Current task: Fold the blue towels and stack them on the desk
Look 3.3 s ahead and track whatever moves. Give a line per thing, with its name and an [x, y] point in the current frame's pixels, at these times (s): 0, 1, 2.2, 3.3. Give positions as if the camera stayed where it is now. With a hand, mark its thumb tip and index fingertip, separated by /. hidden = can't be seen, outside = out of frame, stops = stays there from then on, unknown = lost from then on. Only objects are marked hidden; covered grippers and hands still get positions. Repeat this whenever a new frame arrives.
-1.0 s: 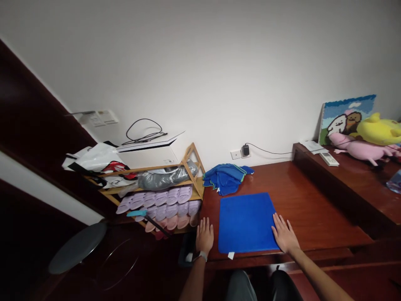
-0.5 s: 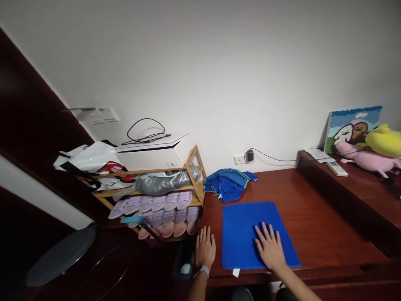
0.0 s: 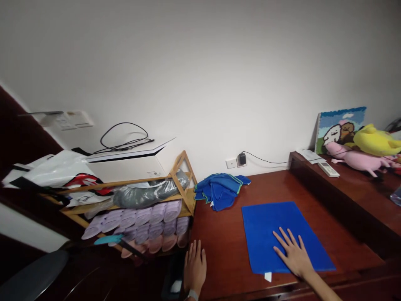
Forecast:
plain blue folded towel: [281, 236] [278, 187] [282, 187] [282, 187]
blue towel with green trim: [221, 185] [221, 185] [212, 173] outside
left hand: [201, 251]/[200, 241] [197, 259]/[199, 245] [203, 259]/[202, 244] [267, 261]/[256, 237]
right hand: [274, 247]/[271, 231] [275, 193]/[274, 187] [221, 153]/[222, 153] [262, 247]/[255, 231]

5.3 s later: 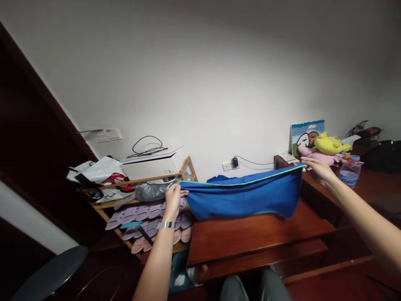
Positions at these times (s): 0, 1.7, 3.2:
blue towel with green trim: [243, 195] [245, 225] [248, 228]
left hand: [182, 185]/[181, 188] [195, 255]/[199, 257] [211, 219]/[210, 212]
right hand: [301, 162]/[299, 161] [292, 226]/[291, 227] [273, 199]/[272, 194]

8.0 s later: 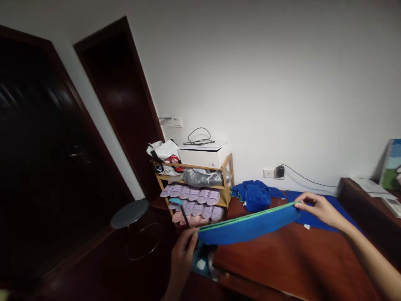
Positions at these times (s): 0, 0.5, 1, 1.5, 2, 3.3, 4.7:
blue towel with green trim: [249, 227] [295, 285] [310, 276] [277, 242] [273, 247] [273, 247] [264, 251]
left hand: [198, 233]/[197, 231] [221, 217]/[216, 213] [239, 221]/[234, 217] [252, 226]/[253, 223] [248, 263]/[250, 250] [247, 240]/[244, 229] [241, 244]/[238, 233]
right hand: [295, 204]/[296, 205] [383, 257]/[376, 258] unknown

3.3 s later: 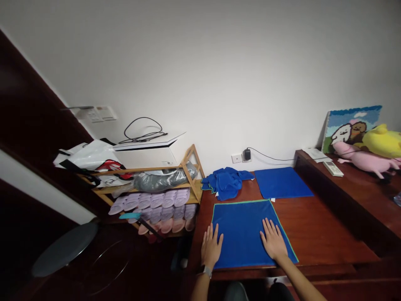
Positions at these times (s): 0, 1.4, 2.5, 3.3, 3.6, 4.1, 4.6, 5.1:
blue towel with green trim: [246, 232] [238, 238] [251, 239] [248, 236] stops
left hand: [221, 235]/[218, 224] [216, 241]/[212, 230] [239, 247]/[237, 233] [235, 211]/[234, 203] [234, 210]/[234, 202] [245, 216]/[244, 207] [231, 216]/[230, 207] [229, 211]/[228, 201]
right hand: [260, 232]/[263, 220] [253, 220]/[253, 209] [262, 215]/[263, 206] [259, 212]/[262, 203] [260, 211]/[262, 202] [260, 211]/[262, 202] [261, 213]/[264, 204] [260, 215]/[262, 206]

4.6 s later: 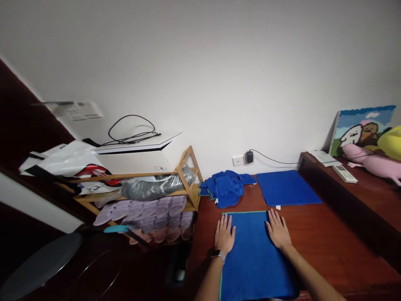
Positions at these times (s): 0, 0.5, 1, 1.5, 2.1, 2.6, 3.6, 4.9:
left hand: [233, 227]/[231, 215] [230, 220]/[229, 209] [265, 234]/[263, 221] [230, 236]/[227, 224] [260, 254]/[257, 237] [231, 258]/[227, 241] [230, 255]/[228, 238] [240, 235]/[240, 224]
right hand: [267, 223]/[269, 212] [265, 225]/[267, 214] [266, 225]/[267, 214] [266, 225]/[267, 214] [271, 245]/[271, 230] [272, 245]/[272, 231] [270, 241]/[270, 227] [268, 235]/[269, 223]

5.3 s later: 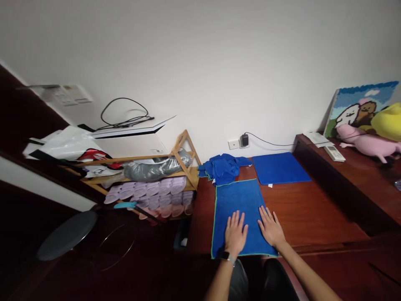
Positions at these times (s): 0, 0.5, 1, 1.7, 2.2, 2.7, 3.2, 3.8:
blue towel with green trim: [242, 217] [242, 217] [240, 217] [289, 288] [310, 243] [295, 144] [284, 179] [284, 179]
left hand: [245, 226]/[243, 213] [218, 260]/[220, 244] [210, 257]/[219, 247] [221, 274]/[223, 265] [267, 194]/[261, 189] [271, 142]/[273, 141] [256, 209]/[260, 209] [210, 214]/[213, 208]
right hand: [259, 221]/[259, 209] [269, 245]/[265, 235] [278, 253]/[269, 245] outside/[382, 257] [385, 185]/[364, 181] [345, 133]/[340, 133] [313, 207]/[308, 207] [229, 188]/[227, 187]

